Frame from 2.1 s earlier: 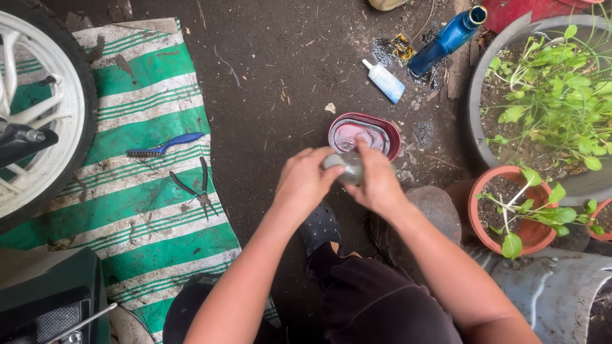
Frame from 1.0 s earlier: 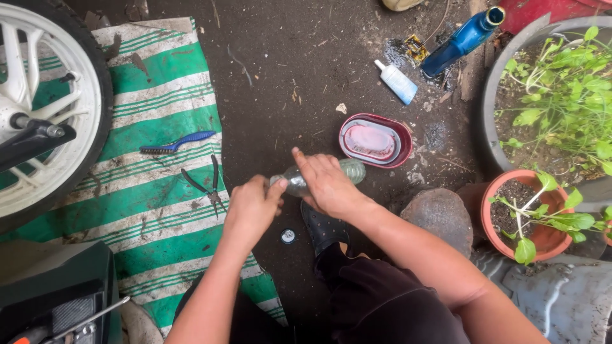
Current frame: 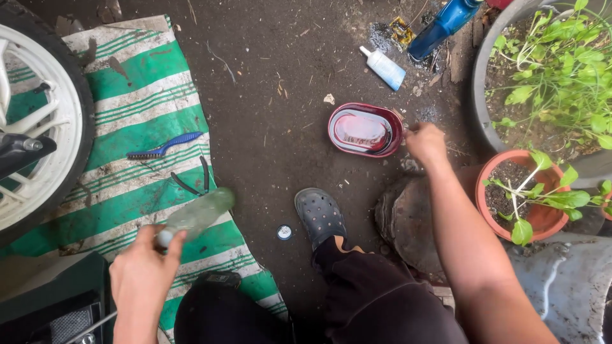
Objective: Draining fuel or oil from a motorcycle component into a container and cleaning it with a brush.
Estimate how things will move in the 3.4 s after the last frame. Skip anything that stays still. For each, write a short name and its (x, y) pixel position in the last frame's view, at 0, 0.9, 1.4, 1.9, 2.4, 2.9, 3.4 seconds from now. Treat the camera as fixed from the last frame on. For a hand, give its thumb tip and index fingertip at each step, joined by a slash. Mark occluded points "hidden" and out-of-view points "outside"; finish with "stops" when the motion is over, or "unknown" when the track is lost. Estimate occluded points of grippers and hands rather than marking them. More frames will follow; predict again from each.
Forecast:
clear plastic bottle with white cap: (198, 216) (169, 233) stops
red oval plastic container: (365, 130) (379, 117) (378, 106) (356, 102) (351, 114) (323, 107) (254, 164)
left hand: (183, 235)/(163, 235) (155, 245)/(125, 246) (150, 243)/(115, 242) (149, 234)/(115, 225) (225, 235)/(209, 221) (208, 290)/(205, 273) outside
right hand: (402, 132)/(409, 133) (417, 133)/(417, 131) (414, 121)/(412, 120) (401, 107)/(398, 103) (392, 113)/(392, 108) (370, 105)/(369, 111) (295, 143)/(297, 133)

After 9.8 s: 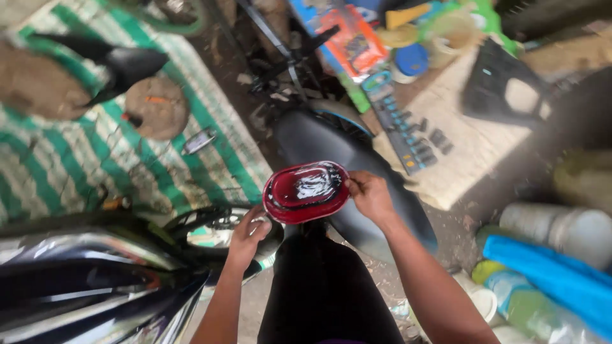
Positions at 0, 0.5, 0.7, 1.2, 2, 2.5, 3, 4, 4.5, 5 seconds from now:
red oval plastic container: (307, 192) (296, 157) (281, 148) (208, 128) (191, 144) (184, 134) (189, 107) (326, 185) (350, 279) outside
orange-handled paintbrush: (163, 100) (163, 100) (163, 100) (163, 100) (163, 100) (172, 97) (182, 66) (334, 249) outside outside
left hand: (269, 221)/(262, 205) (264, 184)/(257, 174) (252, 174)/(246, 164) (193, 155)/(197, 151) (191, 165)/(189, 164) (186, 157)/(181, 162) (198, 137)/(185, 142) (306, 226)/(283, 200) (310, 305)/(303, 266) outside/(315, 339)
right hand: (347, 181)/(344, 177) (329, 139)/(330, 135) (312, 126)/(312, 123) (232, 80)/(238, 78) (191, 108)/(193, 100) (200, 104)/(203, 100) (228, 78)/(226, 74) (349, 235)/(345, 222) (332, 342)/(334, 330) outside

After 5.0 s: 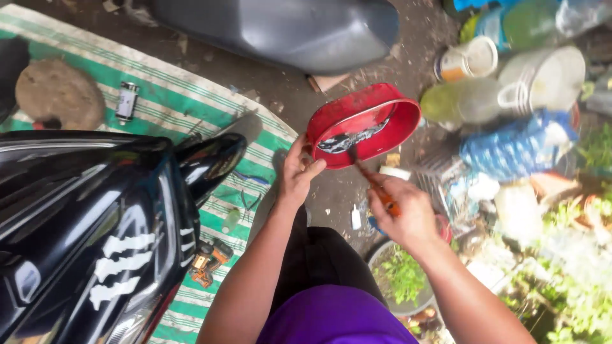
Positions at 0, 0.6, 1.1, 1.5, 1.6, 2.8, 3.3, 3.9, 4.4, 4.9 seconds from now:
red oval plastic container: (363, 126) (401, 231) (405, 275) (387, 302) (385, 301) (363, 212) (361, 222) (360, 221) (359, 223) (357, 226)
orange-handled paintbrush: (374, 183) (444, 307) outside outside outside (356, 245) (354, 260) (348, 256) (358, 256) (354, 254)
left hand: (328, 163)/(313, 133) (364, 247)/(357, 215) (370, 279)/(369, 243) (359, 306)/(362, 272) (356, 304)/(361, 272) (342, 217)/(340, 198) (340, 225)/(339, 207) (338, 221)/(338, 205) (336, 222)/(338, 204) (340, 223)/(341, 209)
right hand: (371, 192)/(371, 182) (421, 299)/(425, 287) outside/(426, 337) outside outside (357, 241)/(358, 235) (357, 250)/(358, 245) (353, 252)/(354, 245) (363, 254)/(365, 248) (359, 248)/(360, 243)

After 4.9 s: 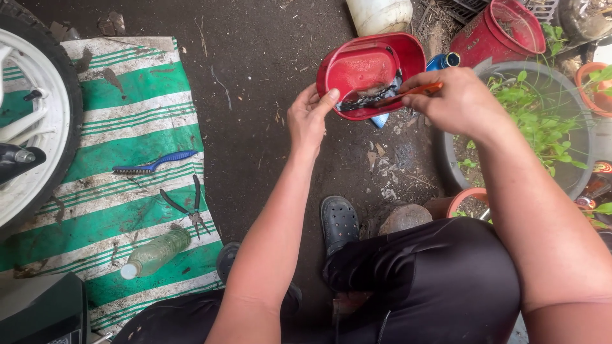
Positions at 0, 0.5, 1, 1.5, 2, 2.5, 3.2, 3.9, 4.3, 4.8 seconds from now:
red oval plastic container: (371, 76) (380, 78) (391, 75) (386, 86) (394, 95) (395, 97) (398, 108) (391, 89) (391, 80) (391, 88)
orange-handled paintbrush: (402, 94) (409, 60) (416, 97) (432, 60) (446, 64) (434, 68) (398, 70) (412, 65) (424, 56) (393, 80)
left hand: (336, 92)/(323, 80) (343, 90)/(339, 92) (337, 85)/(339, 101) (342, 82)/(335, 106) (348, 84)/(345, 104) (348, 87)/(350, 101) (339, 90)/(346, 101) (338, 80)/(347, 92) (336, 74)/(346, 89) (324, 80)/(339, 90)
right hand: (405, 98)/(402, 92) (408, 64)/(409, 54) (417, 105)/(407, 96) (432, 64)/(434, 54) (445, 69)/(446, 59) (432, 73)/(433, 60) (401, 73)/(398, 60) (417, 80)/(413, 61) (428, 70)/(426, 50) (396, 94)/(390, 73)

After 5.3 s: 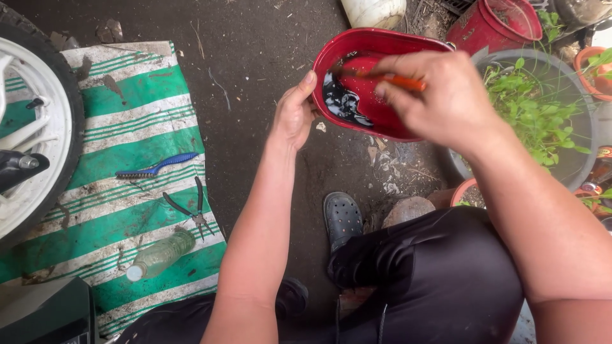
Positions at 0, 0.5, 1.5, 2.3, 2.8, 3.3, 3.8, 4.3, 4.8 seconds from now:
red oval plastic container: (382, 84) (380, 95) (374, 79) (371, 85) (366, 82) (363, 77) (367, 69) (364, 78) (364, 73)
orange-handled paintbrush: (381, 77) (383, 70) (379, 71) (384, 94) (358, 59) (361, 69) (426, 75) (400, 49) (427, 59)
left hand: (312, 75)/(329, 82) (314, 82)/(334, 87) (305, 79)/(321, 86) (311, 81)/(320, 65) (312, 80)/(324, 75) (306, 78)/(320, 79) (318, 65)/(319, 67) (335, 62)/(311, 75) (338, 58)/(316, 70)
right hand: (379, 90)/(374, 72) (378, 82)/(373, 66) (387, 49)/(377, 69) (380, 89)/(381, 99) (351, 62)/(348, 55) (357, 74)/(354, 75) (423, 74)/(425, 74) (402, 56)/(396, 39) (432, 58)/(431, 49)

